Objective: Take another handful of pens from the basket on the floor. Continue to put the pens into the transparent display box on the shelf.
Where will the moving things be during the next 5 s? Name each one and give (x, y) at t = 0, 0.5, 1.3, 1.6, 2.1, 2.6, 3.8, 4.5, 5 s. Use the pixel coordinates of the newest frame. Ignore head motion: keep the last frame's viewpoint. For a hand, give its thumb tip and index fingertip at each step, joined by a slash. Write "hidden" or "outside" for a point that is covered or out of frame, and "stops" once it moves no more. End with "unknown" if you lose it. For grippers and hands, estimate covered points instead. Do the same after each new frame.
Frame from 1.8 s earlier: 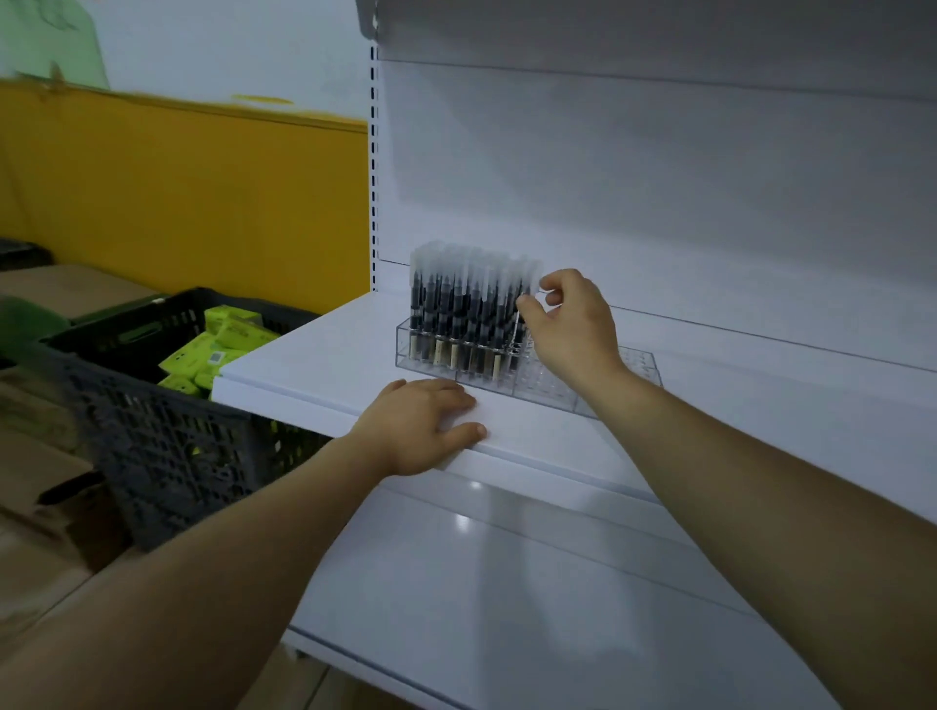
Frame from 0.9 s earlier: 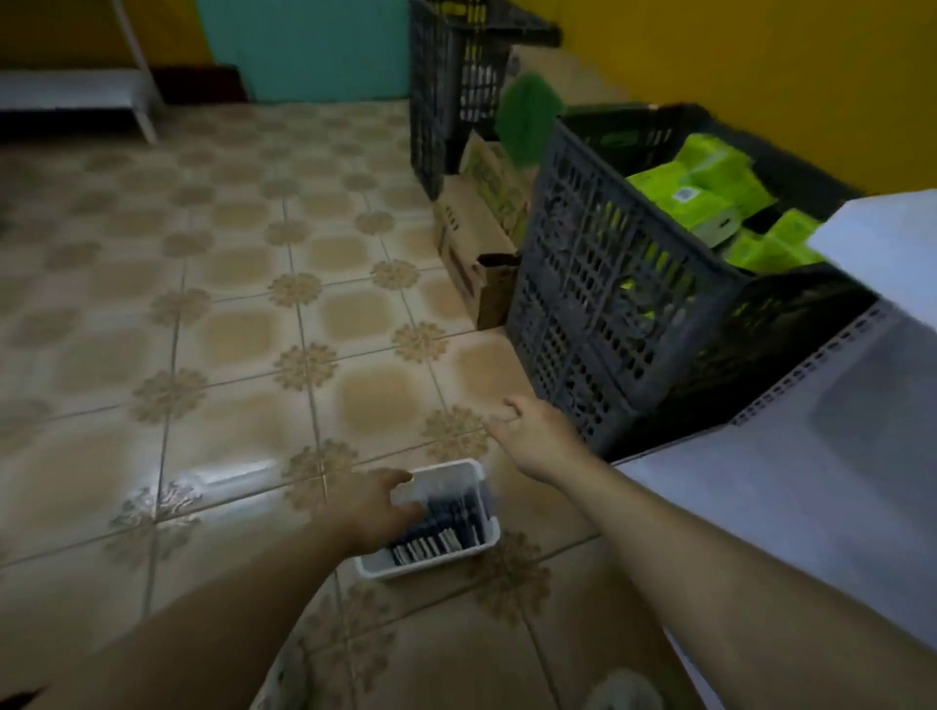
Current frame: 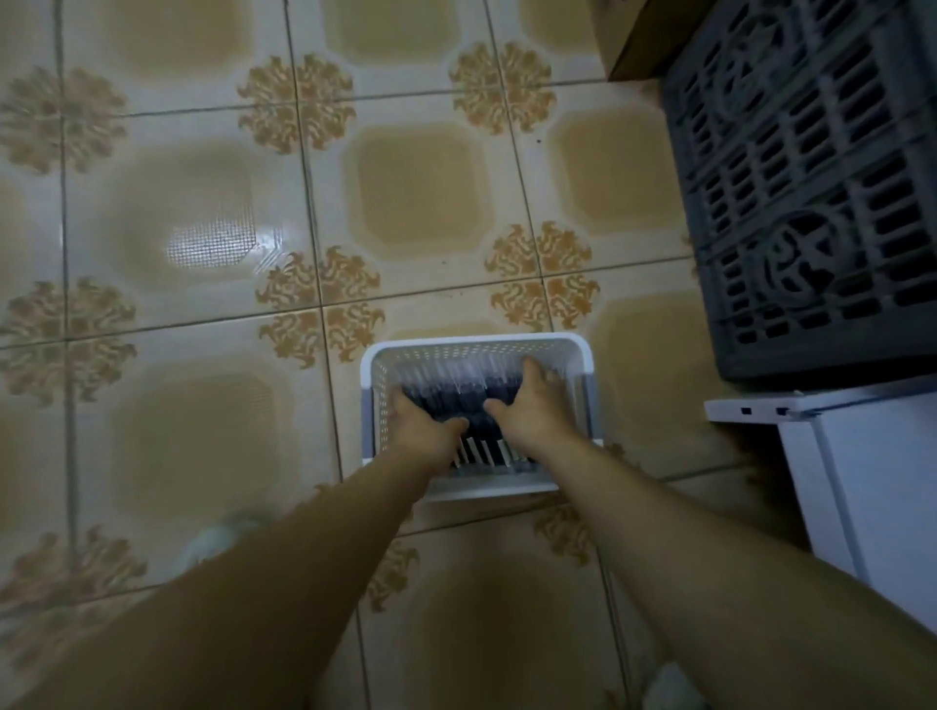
bunch of black pens: (466, 413) (467, 417) (461, 411) (464, 408) (470, 402) (484, 389) (831, 297) hidden hidden
left hand: (460, 419)/(399, 383) (469, 418)/(427, 401) (469, 411)/(471, 391) (468, 407)/(474, 390) (480, 405)/(484, 375) (486, 386)/(496, 357) outside unknown
right hand: (484, 396)/(523, 355) (478, 388)/(499, 367) (475, 386)/(471, 372) (469, 384)/(467, 369) (475, 380)/(477, 364) (484, 343)/(480, 342) outside/(832, 182) unknown

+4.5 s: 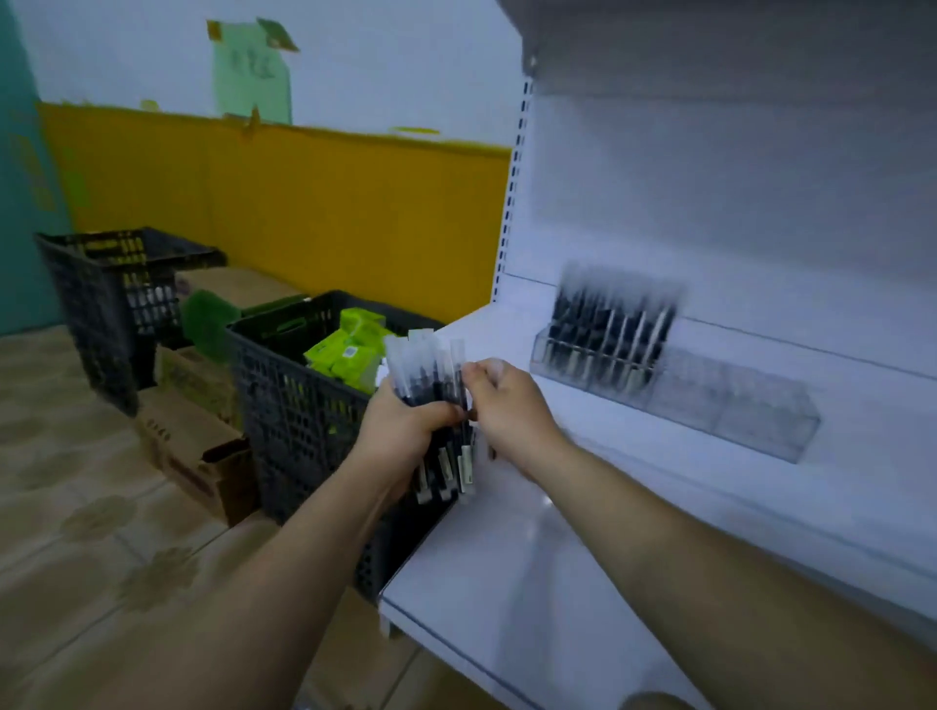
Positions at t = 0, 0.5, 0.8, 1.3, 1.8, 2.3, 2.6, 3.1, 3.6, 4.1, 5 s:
bunch of black pens: (433, 414) (640, 376) (609, 356) (592, 343) (596, 352) (614, 358) (607, 354) (601, 357) (602, 358) (620, 358) (622, 350)
black pen with clear cap: hidden (777, 383) (743, 311) (694, 317) (673, 337) hidden hidden hidden hidden hidden hidden
left hand: (462, 421)/(460, 384) (671, 390)/(672, 345) (640, 365)/(631, 322) (617, 348)/(614, 308) (622, 355)/(617, 317) (641, 363)/(637, 323) (632, 360)/(630, 330) (625, 362)/(621, 328) (628, 360)/(625, 322) (649, 362)/(643, 326) (656, 352)/(648, 322)
right hand: (466, 362)/(462, 393) (768, 307)/(752, 328) (763, 268)/(766, 256) (713, 279)/(711, 272) (680, 302)/(687, 308) (666, 301)/(667, 330) (702, 283)/(689, 298) (704, 290)/(694, 300) (688, 301)/(684, 308) (674, 305)/(665, 313) (743, 262)/(733, 271)

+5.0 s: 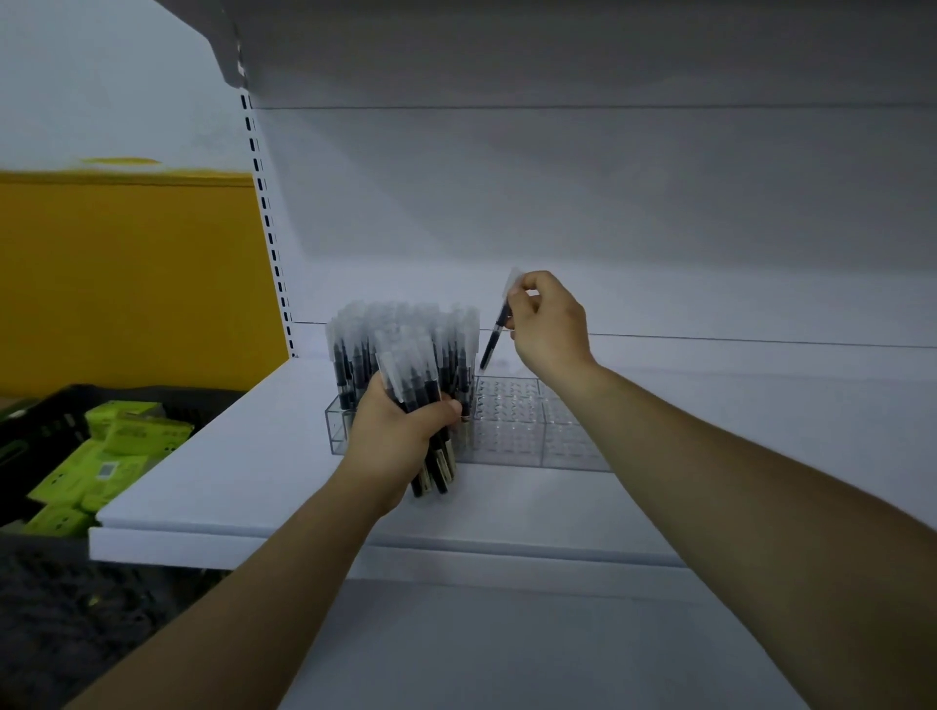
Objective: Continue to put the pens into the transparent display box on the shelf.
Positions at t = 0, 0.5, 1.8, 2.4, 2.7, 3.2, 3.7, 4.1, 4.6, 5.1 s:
bunch of black pens: (419, 410) (422, 411) (411, 411) (420, 412) (421, 414) (440, 416) (419, 410) (412, 410) (408, 413) (432, 407)
black pen with clear cap: (498, 325) (488, 352) (484, 357) hidden hidden hidden hidden hidden hidden hidden
black pen with clear cap: hidden hidden (512, 320) (487, 356) (483, 371) hidden hidden hidden hidden hidden
black pen with clear cap: hidden hidden hidden hidden hidden (465, 415) (509, 344) (498, 343) (484, 376) hidden
left hand: (455, 403)/(438, 369) (454, 401)/(442, 369) (431, 395)/(430, 380) (443, 398)/(441, 376) (449, 400)/(445, 376) (472, 398)/(465, 371) (440, 396)/(435, 381) (440, 393)/(443, 382) (433, 399)/(439, 383) (458, 392)/(468, 372)
right hand: (515, 281)/(509, 291) (493, 305)/(491, 318) (546, 258)/(544, 269) (495, 312)/(497, 314) (486, 334)/(490, 336) (457, 343)/(461, 360) (528, 274)/(525, 280) (512, 296)/(517, 290) (485, 341)/(482, 333) (452, 340)/(457, 348)

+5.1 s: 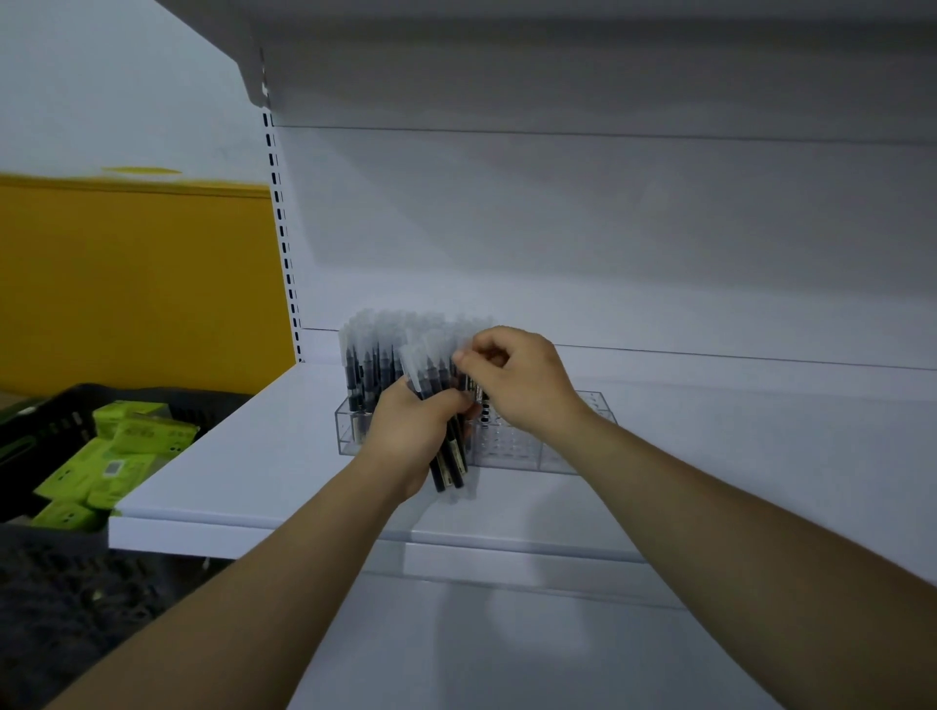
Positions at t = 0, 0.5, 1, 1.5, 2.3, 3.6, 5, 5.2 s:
bunch of black pens: (438, 410) (417, 417) (417, 416) (420, 419) (419, 413) (427, 416) (416, 422) (418, 422)
black pen with clear cap: (461, 407) (503, 345) (499, 344) (487, 381) hidden hidden hidden hidden
left hand: (463, 396)/(473, 378) (438, 399)/(436, 393) (433, 401)/(433, 390) (450, 399)/(453, 388) (446, 397)/(449, 389) (446, 400)/(456, 393) (438, 403)/(447, 398) (438, 402)/(446, 395)
right hand: (458, 347)/(463, 355) (507, 309)/(511, 297) (503, 306)/(503, 294) (489, 343)/(488, 335) (508, 320)/(503, 331) (488, 360)/(489, 357) (488, 350)/(489, 346) (489, 363)/(492, 363)

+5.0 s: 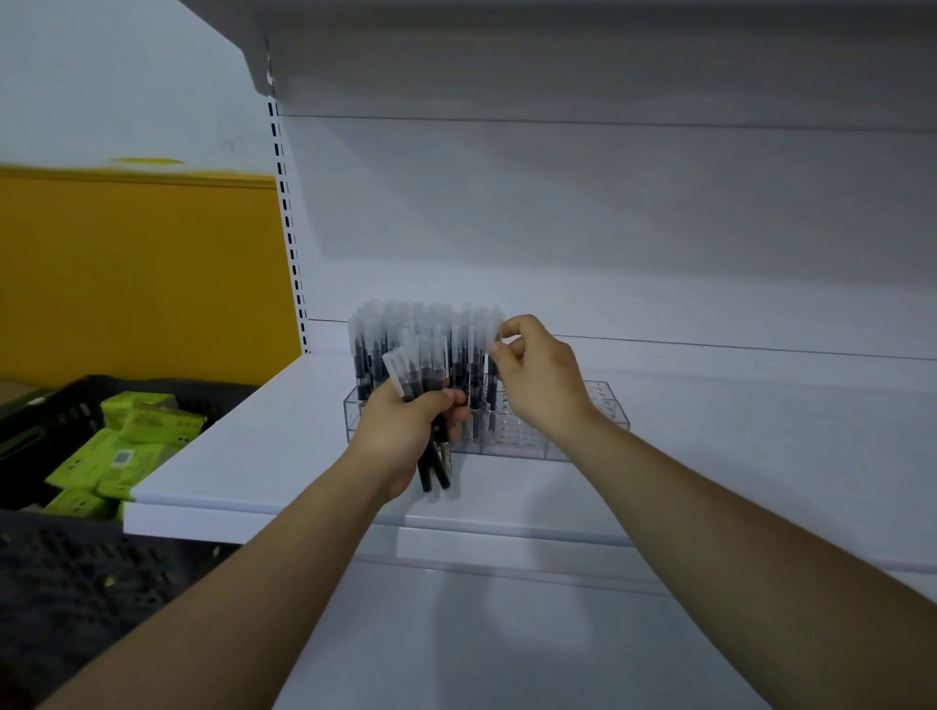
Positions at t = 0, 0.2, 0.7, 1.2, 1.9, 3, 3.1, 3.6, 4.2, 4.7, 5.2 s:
bunch of black pens: (425, 410) (426, 411) (453, 403) (449, 407) (438, 402) (450, 409) (453, 408) (450, 405) (472, 406) (448, 410) (440, 415)
black pen with clear cap: hidden hidden (508, 368) (524, 327) (510, 361) (514, 355) (514, 355) hidden hidden hidden hidden
black pen with clear cap: hidden hidden hidden hidden hidden (530, 334) (524, 341) (510, 366) hidden hidden hidden
black pen with clear cap: hidden hidden hidden hidden hidden hidden hidden hidden (494, 384) (528, 331) (519, 332)
left hand: (446, 392)/(456, 386) (446, 390)/(454, 384) (479, 373)/(490, 370) (461, 391)/(470, 400) (458, 379)/(465, 381) (471, 372)/(481, 374) (471, 373)/(479, 375) (471, 376)/(485, 377) (493, 370)/(513, 372) (463, 377)/(481, 371) (465, 369)/(457, 391)
right hand: (496, 339)/(497, 336) (496, 352)/(499, 352) (516, 318)/(512, 344) (537, 279)/(531, 291) (512, 319)/(509, 333) (543, 286)/(540, 288) (533, 295)/(530, 297) (511, 332)/(513, 333) (500, 325)/(498, 340) (541, 278)/(538, 294) (529, 278)/(528, 293)

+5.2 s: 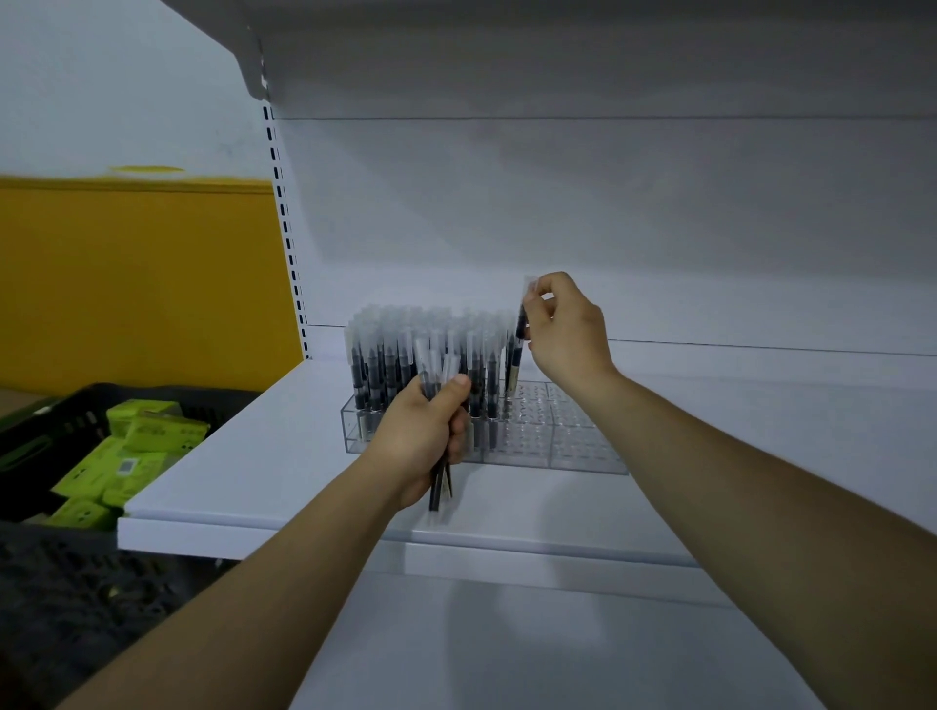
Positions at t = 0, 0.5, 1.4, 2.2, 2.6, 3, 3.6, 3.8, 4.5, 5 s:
bunch of black pens: (438, 425) (448, 413) (447, 412) (451, 409) hidden hidden hidden hidden hidden hidden
black pen with clear cap: (520, 337) (510, 372) hidden hidden hidden hidden hidden hidden hidden hidden
black pen with clear cap: hidden hidden (529, 348) (510, 379) hidden hidden hidden hidden hidden hidden
black pen with clear cap: hidden hidden hidden (461, 407) (507, 359) (523, 345) (510, 375) (512, 383) hidden hidden
black pen with clear cap: hidden hidden hidden (438, 413) (445, 410) (446, 413) (460, 410) (460, 412) (494, 389) (530, 353)
left hand: (463, 376)/(455, 399) (458, 396)/(471, 385) (462, 393)/(476, 380) (460, 389)/(478, 384) (466, 383)/(482, 374) (448, 403)/(464, 396) (465, 396)/(479, 390) (464, 408)/(479, 391) (488, 405)/(495, 383) (472, 499)/(458, 471)
right hand: (529, 281)/(529, 296) (518, 330)/(519, 340) (540, 289)/(537, 300) (513, 336)/(520, 343) (520, 304)/(515, 326) (543, 297)/(540, 315) (515, 328)/(519, 342) (519, 341)/(526, 358) (507, 318)/(507, 326) (545, 294)/(542, 297)

